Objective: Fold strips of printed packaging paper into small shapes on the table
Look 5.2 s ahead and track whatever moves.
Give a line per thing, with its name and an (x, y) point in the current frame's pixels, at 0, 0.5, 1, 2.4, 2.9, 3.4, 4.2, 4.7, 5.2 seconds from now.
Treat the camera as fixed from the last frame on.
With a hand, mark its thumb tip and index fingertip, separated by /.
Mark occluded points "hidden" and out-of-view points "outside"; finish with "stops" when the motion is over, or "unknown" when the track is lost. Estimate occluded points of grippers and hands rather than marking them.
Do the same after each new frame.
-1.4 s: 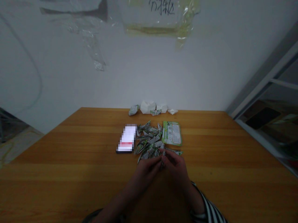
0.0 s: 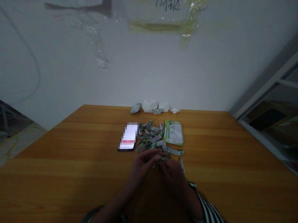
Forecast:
small folded printed paper strip: (163, 158) (161, 159) (161, 160) (154, 160) (157, 158) (161, 159) (164, 160) (164, 160) (167, 159)
left hand: (161, 156)/(161, 155) (158, 158)/(161, 160) (156, 162)/(160, 164) (152, 150)/(155, 152) (153, 151)/(155, 154) (153, 155)/(157, 158) (161, 160)/(164, 156) (159, 161)/(164, 157) (160, 164)/(169, 162)
right hand: (161, 161)/(158, 170) (160, 162)/(156, 159) (161, 163)/(158, 161) (160, 164)/(156, 158) (162, 159)/(161, 157) (167, 162)/(163, 161) (163, 161)/(160, 158) (164, 160)/(160, 156) (170, 164)/(163, 154)

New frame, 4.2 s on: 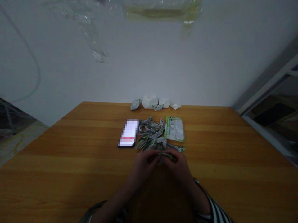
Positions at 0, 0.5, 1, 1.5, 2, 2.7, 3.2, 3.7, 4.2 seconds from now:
left hand: (161, 157)/(164, 153) (159, 158)/(164, 154) (160, 161)/(169, 159) (163, 160)/(166, 152) (158, 159)/(162, 159) (158, 160)/(163, 158) (160, 157)/(161, 163) (157, 157)/(159, 163) (159, 153)/(159, 157)
right hand: (163, 157)/(160, 154) (164, 157)/(160, 153) (170, 161)/(164, 151) (172, 160)/(162, 153) (165, 162)/(157, 153) (168, 157)/(162, 158) (163, 159)/(160, 159) (164, 156)/(158, 157) (161, 155)/(159, 145)

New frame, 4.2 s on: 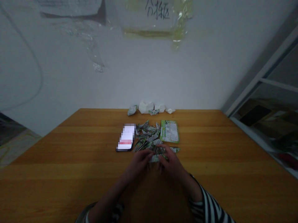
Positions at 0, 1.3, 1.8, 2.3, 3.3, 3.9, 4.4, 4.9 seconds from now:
green and white printed packaging sheet: (170, 132) (170, 132) (170, 132) (143, 175) (154, 154) (161, 152) (161, 156) (162, 158)
left hand: (155, 154)/(156, 158) (145, 148)/(149, 143) (148, 149)/(149, 143) (144, 139)/(151, 140) (150, 153)/(153, 142) unknown
right hand: (158, 156)/(156, 147) (174, 143)/(172, 138) (176, 141)/(173, 139) (158, 167)/(153, 172) (160, 167)/(155, 170) (169, 150)/(169, 155) (168, 152)/(166, 156) (168, 153)/(165, 154)

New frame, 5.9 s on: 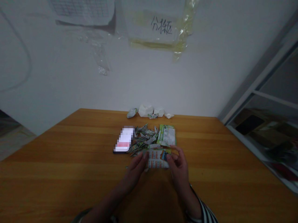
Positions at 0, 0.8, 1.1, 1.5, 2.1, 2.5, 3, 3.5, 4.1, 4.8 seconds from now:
green and white printed packaging sheet: (157, 159) (158, 173) (157, 164) (155, 162) (157, 156) (158, 167) (157, 156) (158, 153) (158, 155) (157, 156)
right hand: (167, 155)/(169, 150) (162, 163)/(163, 170) (163, 158)/(163, 165) (162, 159)/(161, 165) (166, 154)/(164, 161) (163, 156)/(161, 146) (165, 159)/(161, 156) (162, 160)/(162, 163) (162, 158)/(166, 166) (161, 159)/(166, 166)

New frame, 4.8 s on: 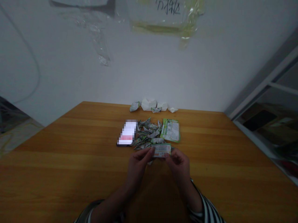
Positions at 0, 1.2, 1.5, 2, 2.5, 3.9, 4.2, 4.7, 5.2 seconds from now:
green and white printed packaging sheet: (161, 151) (165, 158) (166, 159) (171, 156) (162, 161) (159, 156) (155, 159) (156, 167) (157, 168)
left hand: (155, 149)/(157, 148) (162, 159)/(159, 158) (162, 159)/(160, 161) (159, 153)/(157, 147) (160, 153)/(160, 163) (156, 150)/(157, 154) (155, 150)/(154, 158) (159, 159)/(158, 169) (159, 158)/(162, 160)
right hand: (165, 154)/(170, 161) (170, 153)/(167, 158) (170, 154)/(166, 158) (177, 150)/(174, 157) (168, 155)/(164, 161) (163, 154)/(165, 163) (161, 158)/(158, 146) (162, 174)/(157, 157) (160, 164)/(162, 166)

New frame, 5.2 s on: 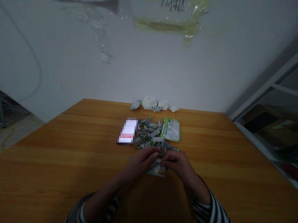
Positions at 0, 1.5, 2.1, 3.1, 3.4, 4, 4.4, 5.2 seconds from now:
green and white printed packaging sheet: (157, 167) (160, 159) (159, 160) (160, 158) (160, 156) (157, 153) (161, 150) (162, 150)
left hand: (159, 157)/(162, 159) (158, 152)/(155, 157) (158, 154)/(159, 156) (155, 154)/(157, 157) (153, 152)/(155, 155) (155, 146)/(160, 146) (158, 151)/(161, 149) (160, 153)/(162, 146)
right hand: (160, 163)/(162, 165) (162, 153)/(164, 153) (162, 156)/(162, 152) (158, 158)/(160, 164) (155, 161)/(155, 159) (165, 156)/(159, 155) (161, 154)/(158, 156) (163, 150)/(160, 152)

